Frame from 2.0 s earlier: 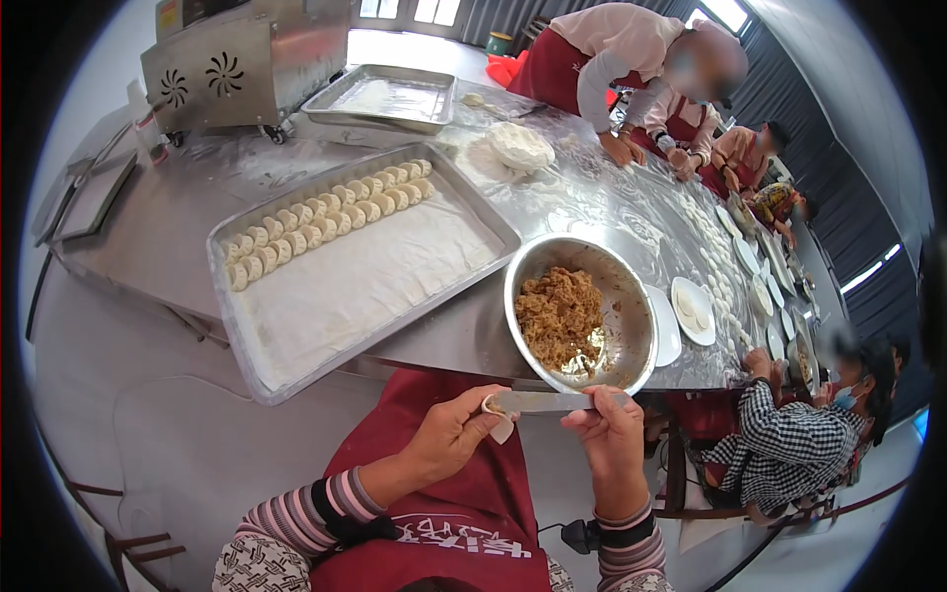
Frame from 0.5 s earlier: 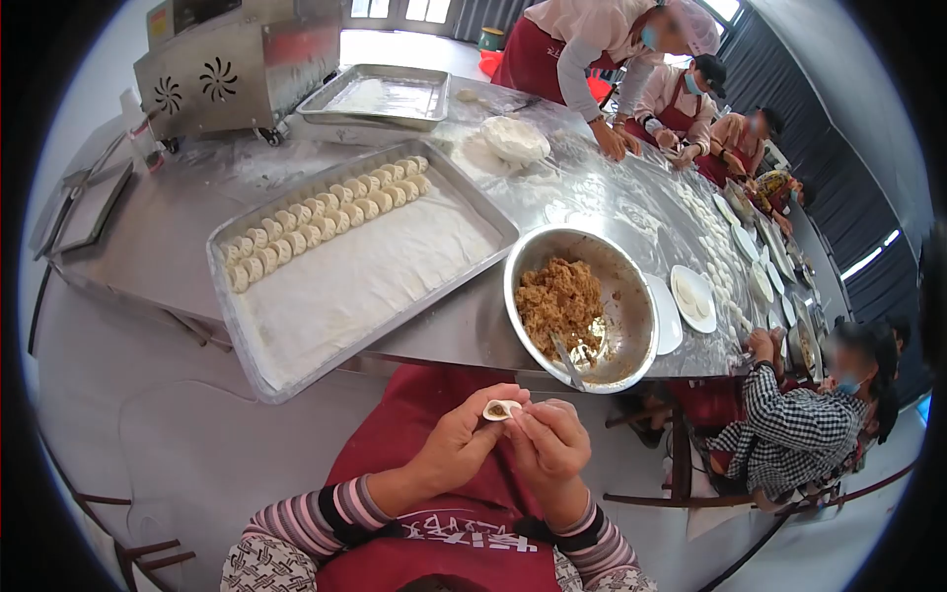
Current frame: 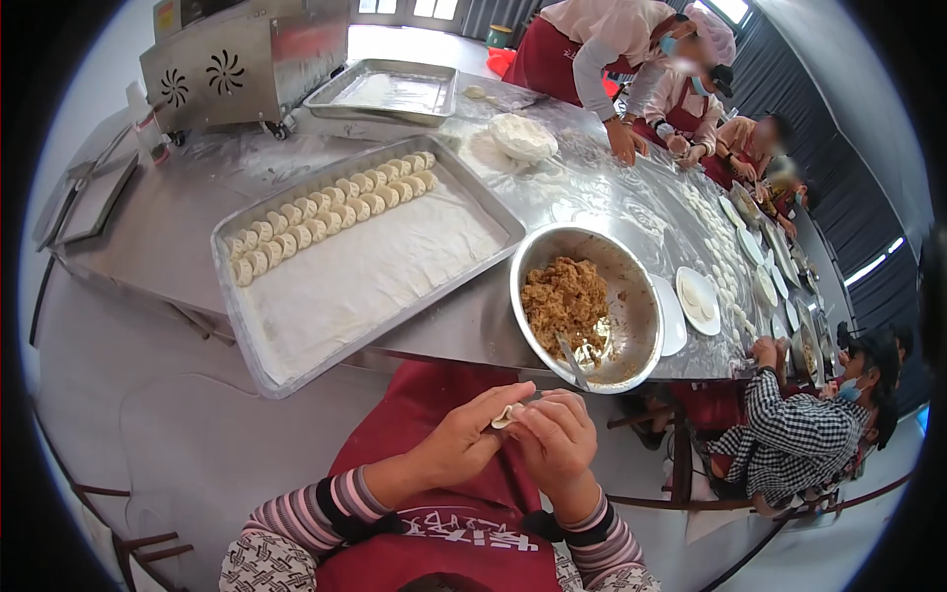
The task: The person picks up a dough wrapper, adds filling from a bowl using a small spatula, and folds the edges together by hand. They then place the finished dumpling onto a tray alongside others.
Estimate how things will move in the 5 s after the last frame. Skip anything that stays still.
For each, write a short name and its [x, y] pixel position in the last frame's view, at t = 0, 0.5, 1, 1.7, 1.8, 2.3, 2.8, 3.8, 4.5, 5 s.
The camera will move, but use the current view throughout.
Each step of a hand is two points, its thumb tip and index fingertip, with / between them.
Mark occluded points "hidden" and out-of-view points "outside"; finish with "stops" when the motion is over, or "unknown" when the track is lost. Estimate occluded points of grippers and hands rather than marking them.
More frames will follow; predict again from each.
folded dumpling: [506, 416] [505, 402] [504, 405] [494, 416] [492, 418] [484, 426] [490, 416] [497, 403] [505, 399] [513, 408]
left hand: [498, 426]/[526, 382] [508, 428]/[509, 370] [507, 425]/[516, 376] [510, 434]/[523, 421] [509, 436]/[522, 421] [509, 431]/[516, 400] [506, 426]/[512, 387] [514, 419]/[515, 378] [514, 422]/[520, 372] [488, 375]/[536, 379]
right hand: [509, 420]/[520, 408] [510, 408]/[521, 397] [504, 412]/[512, 395] [480, 431]/[482, 417] [480, 434]/[483, 421] [483, 439]/[478, 415] [484, 433]/[486, 412] [497, 418]/[514, 375] [513, 405]/[523, 383] [516, 412]/[525, 392]

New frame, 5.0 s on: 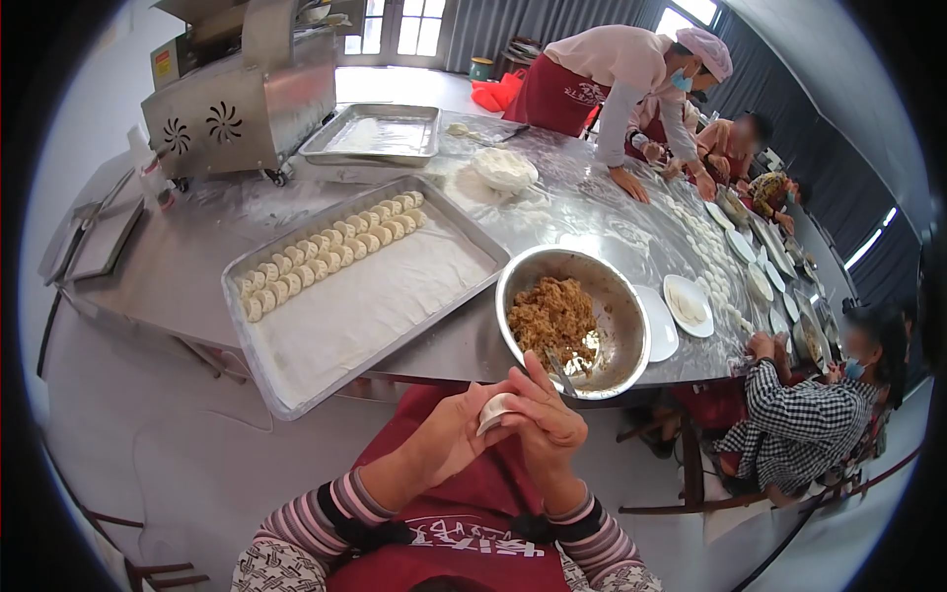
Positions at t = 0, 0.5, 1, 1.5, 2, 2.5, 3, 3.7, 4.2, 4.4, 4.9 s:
folded dumpling: [497, 411] [490, 421] [481, 426] [476, 422] [471, 417] [464, 415] [461, 418] [437, 407] [353, 386] [383, 240] [425, 195]
left hand: [471, 382]/[519, 386] [469, 375]/[516, 397] [462, 371]/[513, 399] [451, 365]/[509, 394] [432, 365]/[497, 393] [431, 373]/[490, 392] [421, 374]/[485, 384] [389, 369]/[458, 377] [303, 345]/[366, 350] [296, 342]/[344, 347] [302, 353]/[328, 346]
right hand: [501, 416]/[507, 396] [496, 427]/[494, 409] [486, 435]/[480, 418] [473, 442]/[467, 426] [468, 441]/[457, 417] [458, 436]/[449, 413] [460, 426]/[456, 400] [439, 413]/[444, 370] [362, 387]/[340, 358] [379, 251]/[378, 235] [424, 197]/[434, 194]

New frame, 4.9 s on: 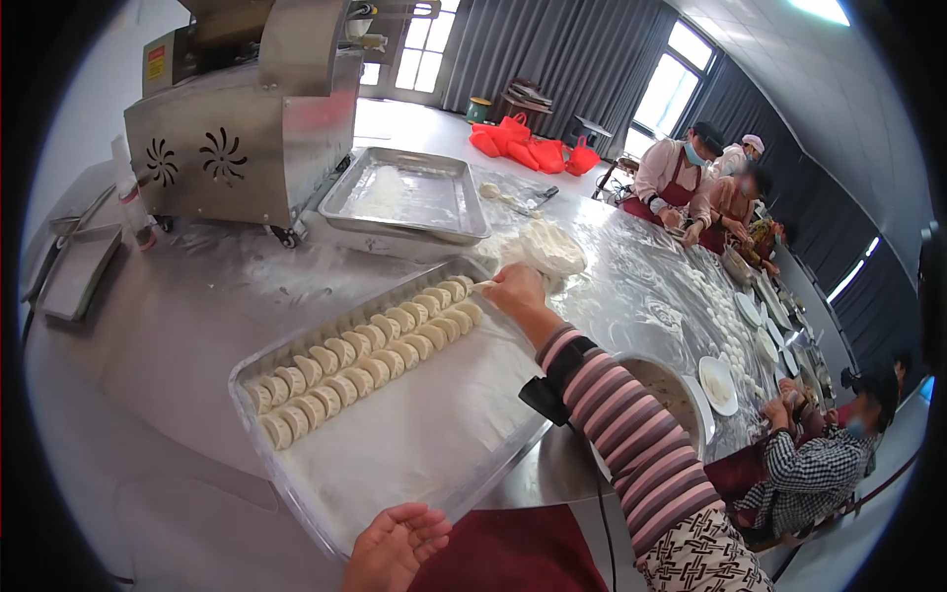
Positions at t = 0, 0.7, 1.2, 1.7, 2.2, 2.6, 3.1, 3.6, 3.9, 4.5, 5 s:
white plate with dough wrappers: [718, 385] [718, 385] [718, 385] [718, 385] [718, 385] [718, 385] [723, 387] [694, 355] [666, 345] stops
empty white plate: [701, 411] [701, 411] [701, 411] [701, 411] [701, 411] [701, 411] [701, 411] [701, 411] [701, 411] [714, 394] [722, 382]
left hand: [398, 530]/[420, 507] [399, 526]/[419, 503] [399, 525]/[419, 504] [459, 568]/[461, 540] [559, 569]/[557, 545] [568, 541]/[562, 524] [584, 534]/[577, 523] [561, 527]/[551, 518] [553, 529]/[544, 519] unknown
right hand: [487, 292]/[496, 287] [479, 300]/[489, 289] [491, 291]/[496, 280] [593, 311]/[597, 297] [782, 426]/[781, 419] [706, 458]/[706, 456] [721, 411]/[717, 410] [703, 374]/[699, 375] [708, 399]/[711, 397] unknown

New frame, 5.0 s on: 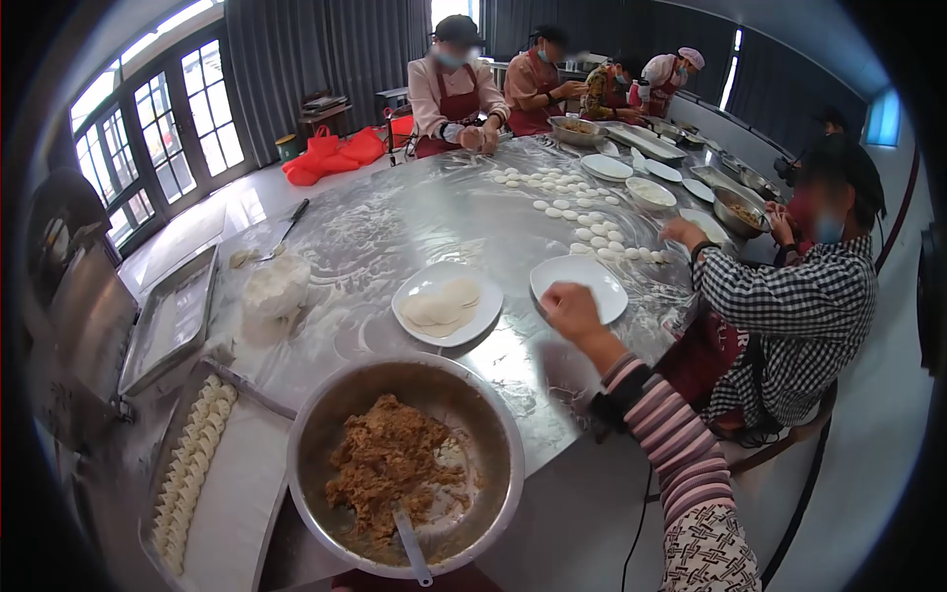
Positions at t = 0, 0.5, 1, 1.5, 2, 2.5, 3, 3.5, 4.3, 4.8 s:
dough wrapper / dumpling: hidden hidden hidden hidden [519, 377] [521, 356] [264, 521] [278, 563] [319, 569] [316, 566]
small metal spatula: [411, 546] [411, 546] [411, 546] [411, 546] [411, 546] [411, 546] [411, 546] [398, 531] [424, 514] [417, 503]
white plate with dough wrappers: [447, 303] [464, 318] [535, 397] [526, 398] stops
left hand: outside/[345, 588] outside outside outside outside outside/[307, 589] [244, 516]/[260, 498] [271, 562]/[275, 544] [310, 564]/[318, 551] [306, 562]/[315, 548]
right hand: [544, 300]/[547, 299] [498, 338]/[501, 341] [573, 420]/[584, 431] [531, 372]/[541, 368] [524, 366]/[533, 353] [504, 346]/[513, 344] [288, 554]/[243, 532] [406, 581]/[381, 576] [389, 534]/[385, 527] [393, 510]/[394, 512]

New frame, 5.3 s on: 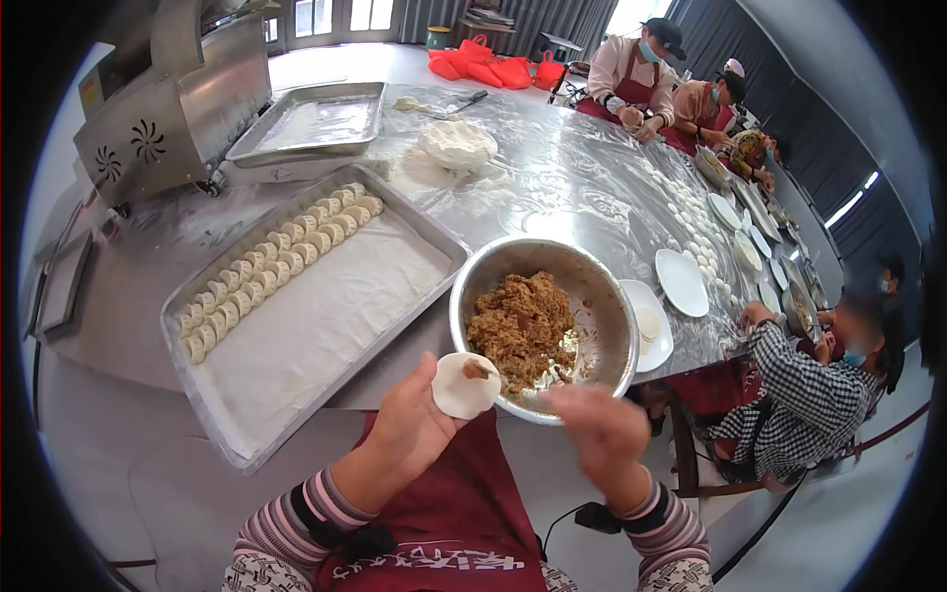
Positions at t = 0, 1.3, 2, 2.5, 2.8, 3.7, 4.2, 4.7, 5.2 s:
dough wrapper / dumpling: [466, 385] [449, 407] [451, 404] [437, 419] [440, 432] [445, 419] [421, 453] [411, 505] [421, 485]
small metal spatula: [536, 395] [557, 368] [472, 438] [477, 464] [492, 478] [576, 335] [534, 363] stops
left hand: [428, 349]/[475, 356] [418, 379]/[457, 385] [411, 372]/[452, 371] [389, 389]/[441, 387] [390, 397]/[443, 400] [407, 384]/[460, 390] [371, 415]/[434, 420] [444, 531]/[451, 487] [431, 502]/[432, 461]
right hand: [565, 405]/[559, 392] [591, 353]/[578, 356] [492, 504]/[497, 496] [504, 534]/[502, 536] [537, 531]/[530, 522] [624, 348]/[622, 340] [505, 429]/[505, 406] [421, 503]/[416, 498] [437, 492]/[439, 472]

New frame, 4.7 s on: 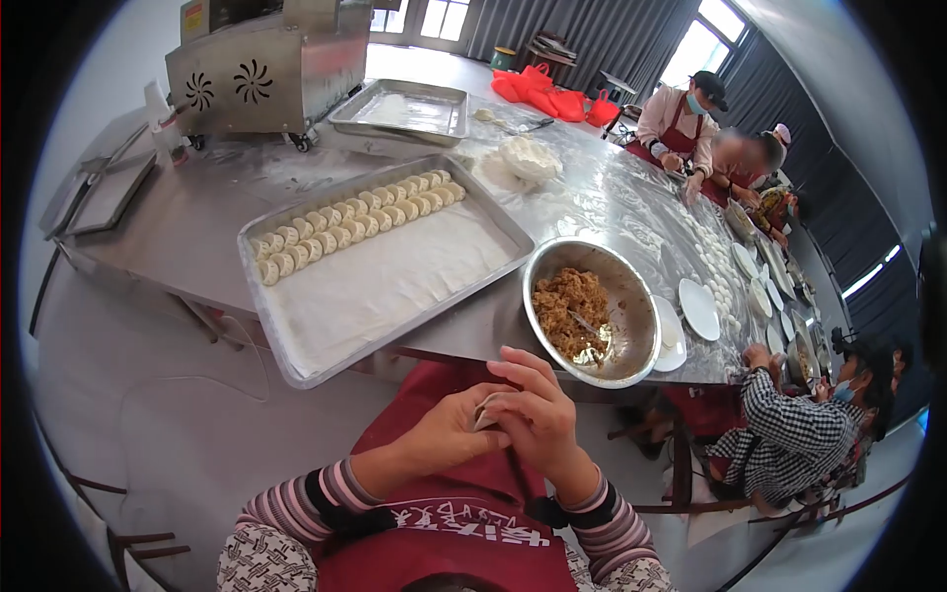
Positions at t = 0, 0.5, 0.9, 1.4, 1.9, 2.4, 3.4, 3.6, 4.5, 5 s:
dough wrapper / dumpling: [487, 411] [489, 404] [489, 401] [491, 404] [490, 405] [496, 406] [503, 407] [497, 399] [500, 403] [506, 402]
left hand: [511, 436]/[520, 402] [497, 418]/[503, 384] [500, 410]/[503, 382] [500, 414]/[505, 386] [500, 416]/[506, 395] [498, 415]/[507, 391] [498, 414]/[512, 385] [496, 409]/[499, 377] [496, 416]/[508, 375] [503, 425]/[513, 378]
right hand: [495, 411]/[497, 400] [500, 414]/[506, 395] [507, 414]/[513, 402] [510, 410]/[519, 400] stops

